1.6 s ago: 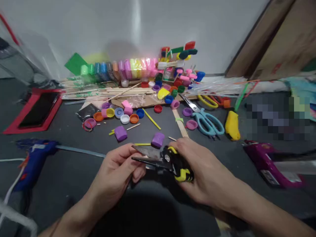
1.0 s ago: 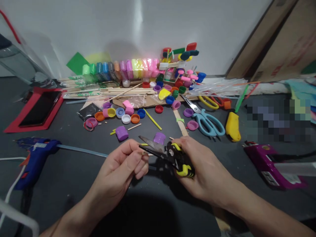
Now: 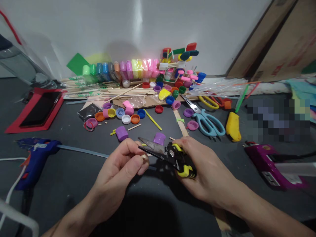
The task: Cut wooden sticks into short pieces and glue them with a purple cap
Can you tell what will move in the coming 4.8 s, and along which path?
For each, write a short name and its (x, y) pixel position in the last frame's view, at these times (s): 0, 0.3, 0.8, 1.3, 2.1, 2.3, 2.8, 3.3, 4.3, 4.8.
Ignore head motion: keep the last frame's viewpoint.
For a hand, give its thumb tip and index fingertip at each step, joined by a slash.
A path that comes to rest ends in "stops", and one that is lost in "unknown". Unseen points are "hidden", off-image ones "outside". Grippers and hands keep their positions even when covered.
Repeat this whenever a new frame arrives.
black and yellow snips: (172, 157) (171, 162) (171, 159) (168, 161) (167, 163) (169, 162) (170, 162) (182, 142) (170, 155) (171, 159)
short wooden stick pieces: (144, 157) (143, 157) (145, 158) (141, 155) (139, 155) (141, 156) (141, 156) (138, 149) (135, 149) (131, 153)
left hand: (141, 152)/(142, 158) (142, 154)/(141, 160) (141, 152)/(143, 157) (142, 153)/(140, 152) (143, 152)/(138, 156) (144, 152)/(137, 157) (143, 153)/(139, 158) (140, 149)/(143, 150) (149, 149)/(145, 159) (146, 152)/(144, 159)
right hand: (180, 165)/(170, 153) (181, 170)/(170, 158) (183, 165)/(173, 156) (178, 169)/(169, 158) (179, 169)/(170, 158) (181, 167)/(173, 162) (183, 169)/(170, 158) (178, 152)/(176, 141) (179, 166)/(171, 154) (178, 168)/(170, 155)

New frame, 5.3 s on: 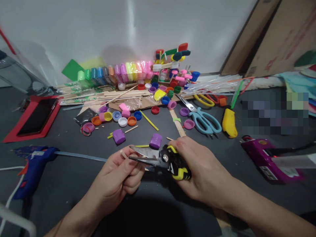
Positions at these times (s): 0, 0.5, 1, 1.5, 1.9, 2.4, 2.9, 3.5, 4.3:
left hand: (138, 155)/(136, 165) (136, 152)/(135, 157) (138, 153)/(137, 157) (136, 154)/(135, 158) (137, 155)/(137, 159) (139, 154)/(137, 163) (139, 154)/(134, 163) (140, 151)/(138, 162) (140, 156)/(135, 159)
right hand: (179, 168)/(168, 156) (175, 166)/(167, 155) (181, 169)/(170, 160) (173, 169)/(165, 158) (175, 171)/(165, 157) (175, 171)/(165, 156) (176, 170)/(167, 161) (180, 166)/(170, 159) (174, 172)/(164, 159)

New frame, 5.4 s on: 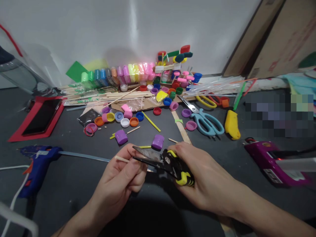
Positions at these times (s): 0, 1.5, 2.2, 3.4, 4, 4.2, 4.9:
black and yellow snips: (169, 165) (170, 164) (169, 163) (171, 158) (167, 159) (166, 159) (170, 159)
short wooden stick pieces: (123, 160) (124, 160) (125, 159) (131, 159) (121, 158) (116, 154) (120, 158)
left hand: (140, 156)/(140, 161) (143, 158)/(143, 163) (142, 154)/(142, 164) (140, 149)/(142, 160) (141, 148)/(139, 155) (136, 147)/(130, 151) (131, 148)/(138, 156)
right hand: (177, 173)/(168, 162) (179, 173)/(170, 162) (182, 171)/(172, 163) (177, 167)/(169, 157) (176, 168)/(169, 160) (175, 167)/(168, 160) (177, 166)/(169, 154)

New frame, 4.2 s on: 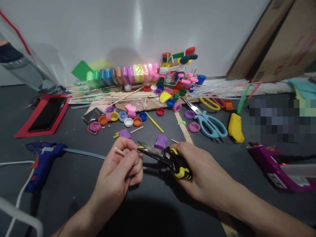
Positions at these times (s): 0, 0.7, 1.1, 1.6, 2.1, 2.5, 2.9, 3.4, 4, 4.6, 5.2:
black and yellow snips: (169, 159) (173, 160) (173, 163) (174, 165) (174, 166) (185, 144) (184, 141) (181, 145) (175, 159) (174, 163) (174, 164)
short wooden stick pieces: (122, 153) (125, 157) (129, 166) (129, 165) (130, 164) (126, 144) (133, 149) (143, 155) (131, 153) (134, 153) (137, 154)
short wooden stick: (136, 130) (136, 130) (136, 130) (136, 130) (136, 130) (136, 130) (137, 134) (139, 140) (141, 147) (142, 147) (146, 146)
left hand: (142, 146)/(136, 151) (137, 147)/(143, 155) (144, 155)/(146, 165) (145, 157)/(153, 173) (147, 157)/(149, 179) (137, 142)/(138, 138) (142, 133)/(139, 129) (148, 138)/(143, 154) (148, 151)/(145, 158) (149, 155)/(143, 164) (154, 159)/(141, 174)
right hand: (178, 168)/(172, 160) (181, 167)/(172, 155) (186, 172)/(174, 159) (187, 172)/(176, 161) (191, 173)/(179, 165) (185, 154)/(180, 144) (185, 152)/(182, 143) (185, 156)/(180, 146) (183, 166)/(174, 155) (188, 169)/(175, 156) (185, 170)/(175, 157)

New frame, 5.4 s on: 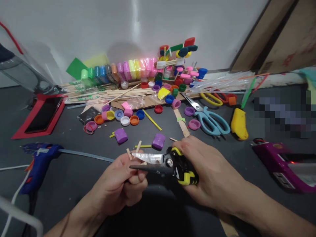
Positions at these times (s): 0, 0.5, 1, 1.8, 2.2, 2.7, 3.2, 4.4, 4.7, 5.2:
short wooden stick pieces: (130, 155) (126, 155) (126, 157) (122, 157) (121, 158) stops
short wooden stick: (138, 147) (134, 148) (134, 150) (128, 150) (128, 151) (124, 149) (121, 147) (118, 167) stops
left hand: (147, 161)/(134, 180) (145, 158)/(134, 175) (144, 159)/(136, 175) (139, 158)/(133, 167) (137, 156)/(136, 169) (136, 157)/(135, 166) (136, 154)/(137, 159) (142, 155)/(138, 160) (141, 156)/(136, 159) (141, 156)/(137, 163)
right hand: (186, 171)/(172, 156) (180, 173)/(170, 161) (190, 174)/(178, 164) (184, 174)/(172, 161) (183, 171)/(173, 162) (184, 174)/(172, 162) (178, 169)/(172, 162) (178, 173)/(171, 165) (177, 172)/(172, 167) (178, 173)/(170, 164)

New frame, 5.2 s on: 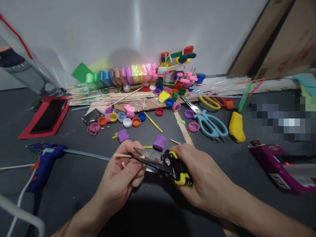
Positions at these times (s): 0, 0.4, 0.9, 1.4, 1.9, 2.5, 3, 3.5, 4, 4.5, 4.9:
black and yellow snips: (169, 165) (170, 166) (174, 157) (170, 161) (170, 157) (172, 156) (172, 161) (170, 164) (170, 165) (170, 164) (170, 163)
short wooden stick pieces: (124, 156) (125, 157) (124, 157) (122, 154) (125, 153) (125, 158) (119, 158) (121, 162) stops
left hand: (145, 155)/(141, 161) (146, 156)/(143, 162) (143, 155)/(142, 160) (141, 152)/(140, 155) (141, 150)/(141, 149) (146, 151)/(145, 160) (146, 152)/(142, 151) (143, 157)/(141, 161) (143, 157)/(145, 162) (144, 156)/(145, 161) (144, 154)/(147, 164)
right hand: (179, 172)/(171, 164) (179, 173)/(172, 165) (178, 164)/(173, 156) (179, 168)/(172, 158) (178, 164)/(170, 152) (178, 164)/(172, 155) (179, 168)/(171, 156) (180, 171)/(171, 160) (178, 174)/(171, 162) (178, 172)/(171, 163) (180, 169)/(174, 164)

